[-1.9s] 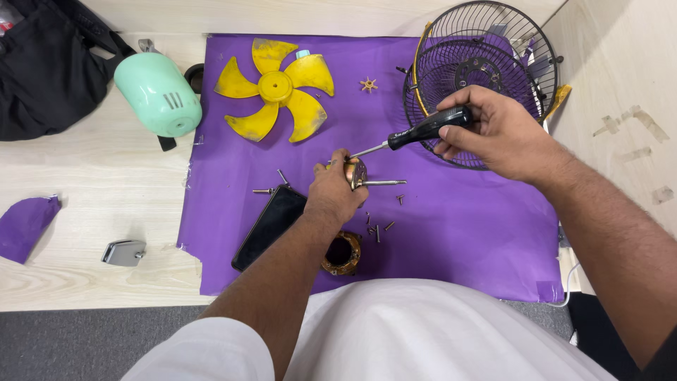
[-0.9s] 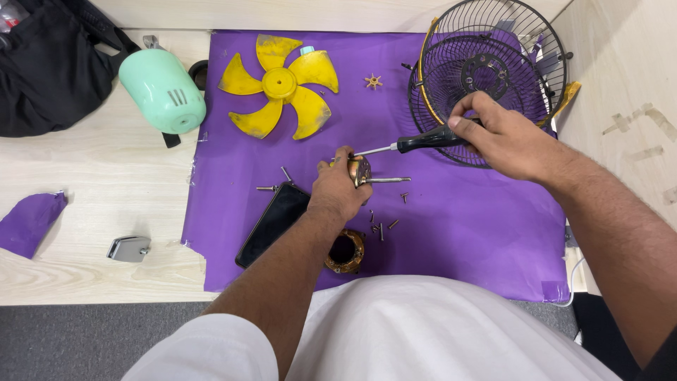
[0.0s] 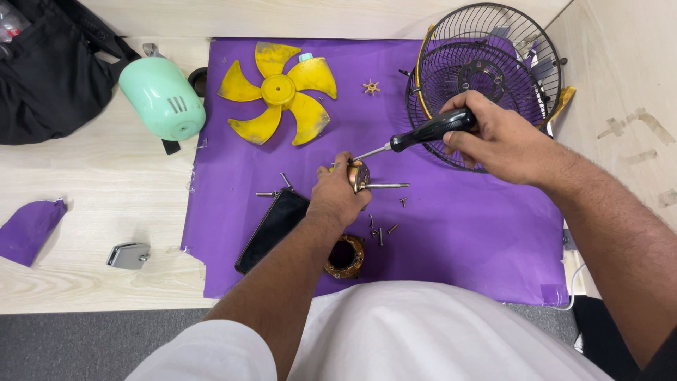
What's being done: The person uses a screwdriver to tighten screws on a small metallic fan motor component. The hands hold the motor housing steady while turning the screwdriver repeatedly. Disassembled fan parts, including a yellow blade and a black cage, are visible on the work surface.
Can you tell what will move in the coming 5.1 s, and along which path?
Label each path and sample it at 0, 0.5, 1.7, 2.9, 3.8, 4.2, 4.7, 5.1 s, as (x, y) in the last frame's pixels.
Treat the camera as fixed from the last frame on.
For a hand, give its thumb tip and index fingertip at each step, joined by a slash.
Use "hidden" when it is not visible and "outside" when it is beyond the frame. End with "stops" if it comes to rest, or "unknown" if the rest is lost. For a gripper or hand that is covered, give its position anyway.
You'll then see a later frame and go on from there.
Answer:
right hand: (442, 135)/(445, 117) (442, 135)/(452, 118) (447, 118)/(459, 116) (450, 109)/(464, 129) (451, 111)/(462, 119) (453, 115)/(459, 112) (451, 119)/(463, 123) (453, 112)/(465, 119)

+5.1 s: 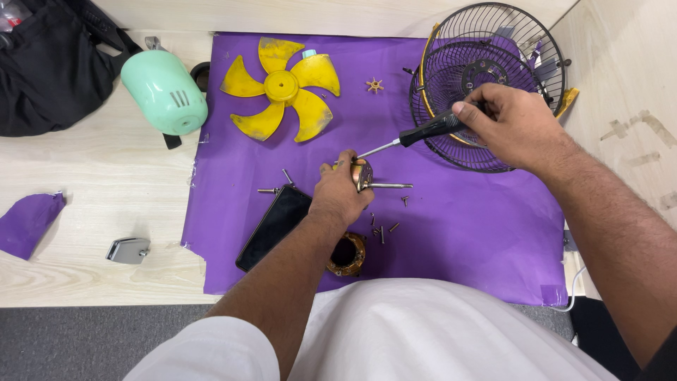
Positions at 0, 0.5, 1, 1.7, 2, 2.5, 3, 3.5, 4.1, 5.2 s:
black-handled screwdriver: (425, 130) (422, 127) (424, 131) (427, 133) (425, 130) (425, 129) (425, 132) (422, 126) (429, 113) (432, 105)
metal fan motor with shaft: (361, 175) (359, 174) (358, 174) (360, 175) (359, 174) (359, 174) (359, 174) (360, 173) (360, 157) (357, 143)
left hand: (366, 196)/(352, 154) (366, 196)/(350, 153) (365, 195)/(350, 154) (366, 196)/(350, 153) (366, 196)/(350, 154) (366, 196)/(349, 152) (365, 196)/(350, 153) (366, 196)/(350, 152) (369, 178)/(348, 133) (369, 162)/(344, 113)
right hand: (458, 108)/(470, 116) (461, 122)/(451, 94) (461, 111)/(466, 114) (461, 116)/(458, 110) (466, 126)/(461, 105) (456, 123)/(448, 96) (453, 124)/(460, 113) (449, 117)/(462, 106) (455, 110)/(458, 86) (459, 107)/(476, 79)

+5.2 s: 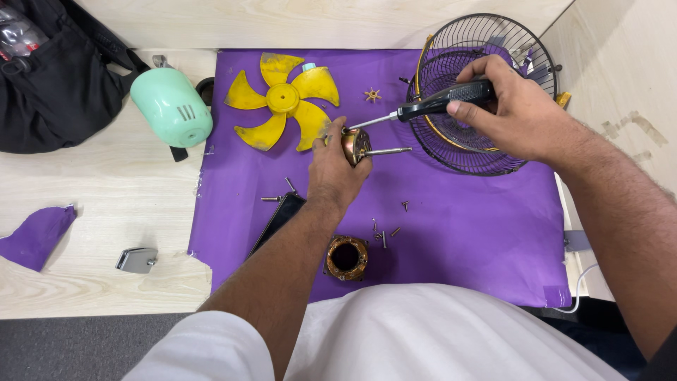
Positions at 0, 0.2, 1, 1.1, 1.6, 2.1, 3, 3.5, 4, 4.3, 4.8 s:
black-handled screwdriver: (425, 107) (424, 106) (423, 112) (423, 113) (421, 127) (417, 133) stops
metal fan motor with shaft: (354, 146) (353, 146) (355, 154) (356, 155) (357, 171) stops
left hand: (367, 165)/(341, 118) (365, 164)/(326, 118) (366, 173)/(342, 129) (366, 175)/(343, 130) (367, 191)/(346, 147) (364, 193)/(337, 155) (363, 196)/(341, 154) (365, 194)/(337, 158) (364, 195)/(339, 152) stops
right hand: (451, 108)/(468, 81) (456, 110)/(469, 86) (447, 116)/(461, 89) (445, 111)/(463, 96) (444, 125)/(451, 107) (437, 130)/(445, 115) (443, 120)/(448, 117) (441, 127)/(460, 129) (441, 125)/(450, 125) (432, 136)/(443, 115) (436, 138)/(445, 110)

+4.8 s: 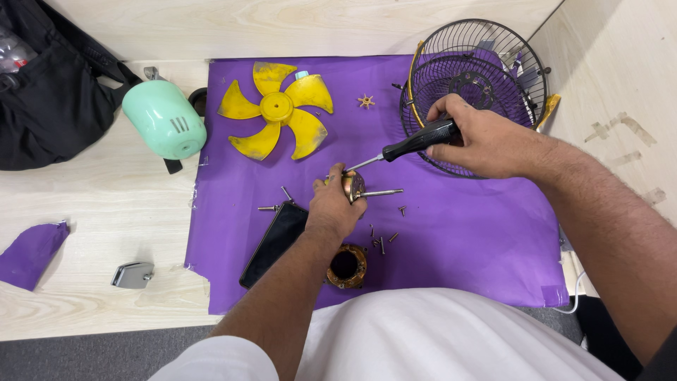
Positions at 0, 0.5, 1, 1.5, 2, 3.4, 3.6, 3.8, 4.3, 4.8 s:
black-handled screwdriver: (408, 145) (409, 141) (407, 142) (407, 144) (406, 142) (421, 129) (423, 128) (420, 131) (418, 138) (415, 141)
metal fan motor with shaft: (352, 186) (353, 187) (352, 187) (353, 188) (353, 188) (358, 167) (359, 169) (356, 168) (351, 170) (349, 172)
left hand: (361, 206)/(339, 164) (361, 207)/(340, 165) (361, 206)/(338, 166) (360, 208)/(340, 166) (360, 209)/(342, 168) (370, 184)/(344, 142) (370, 187)/(345, 145) (368, 186)/(342, 143) (361, 189)/(337, 144) (360, 191)/(331, 148)
right hand: (428, 151)/(437, 123) (425, 140)/(435, 117) (426, 131)/(437, 123) (426, 136)/(444, 132) (425, 142)/(432, 124) (444, 120)/(459, 117) (440, 125)/(454, 109) (438, 138)/(453, 117) (437, 145)/(451, 130) (434, 151)/(448, 126)

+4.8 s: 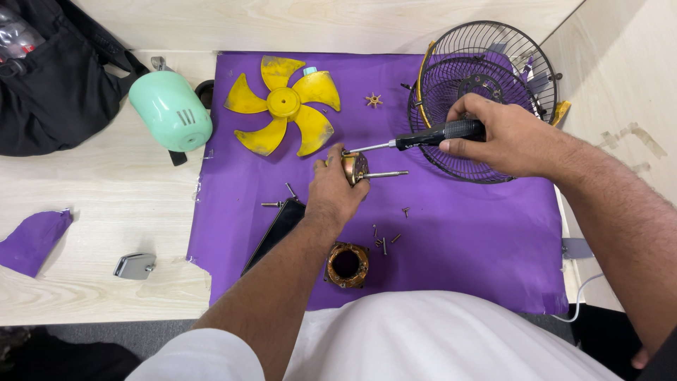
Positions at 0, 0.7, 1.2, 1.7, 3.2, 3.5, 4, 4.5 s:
black-handled screwdriver: (422, 139) (419, 148) (418, 152) (418, 151) (416, 156) stops
metal fan motor with shaft: (354, 168) (353, 179) (352, 181) (353, 183) (355, 192) stops
left hand: (364, 187)/(337, 143) (362, 197)/(336, 158) (361, 199)/(330, 156) (361, 200)/(335, 162) (362, 211)/(337, 169) (361, 213)/(342, 170) stops
right hand: (441, 149)/(456, 125) (435, 145)/(451, 139) (436, 155)/(446, 137) (435, 160)/(444, 130) (432, 155)/(449, 148) (431, 156)/(446, 149) (435, 163)/(446, 143) (436, 150)/(453, 157)

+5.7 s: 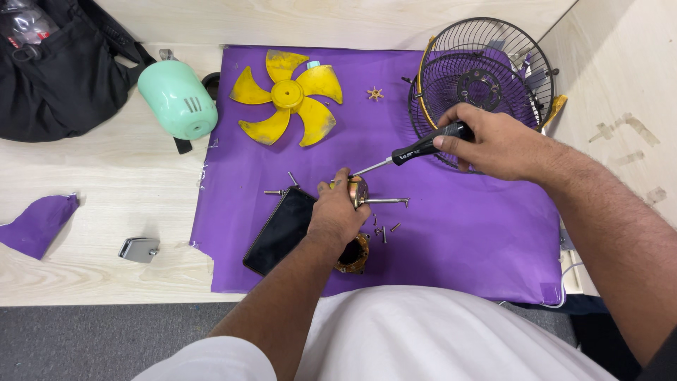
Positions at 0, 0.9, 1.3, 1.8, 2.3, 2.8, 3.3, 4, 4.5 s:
right hand: (434, 141)/(448, 134) (426, 142)/(447, 146) (429, 151)/(433, 127) (420, 143)/(439, 138) (419, 141)/(439, 131) (422, 139)/(439, 128) (431, 128)/(452, 139) (444, 161)/(454, 140) (442, 149)/(453, 138)

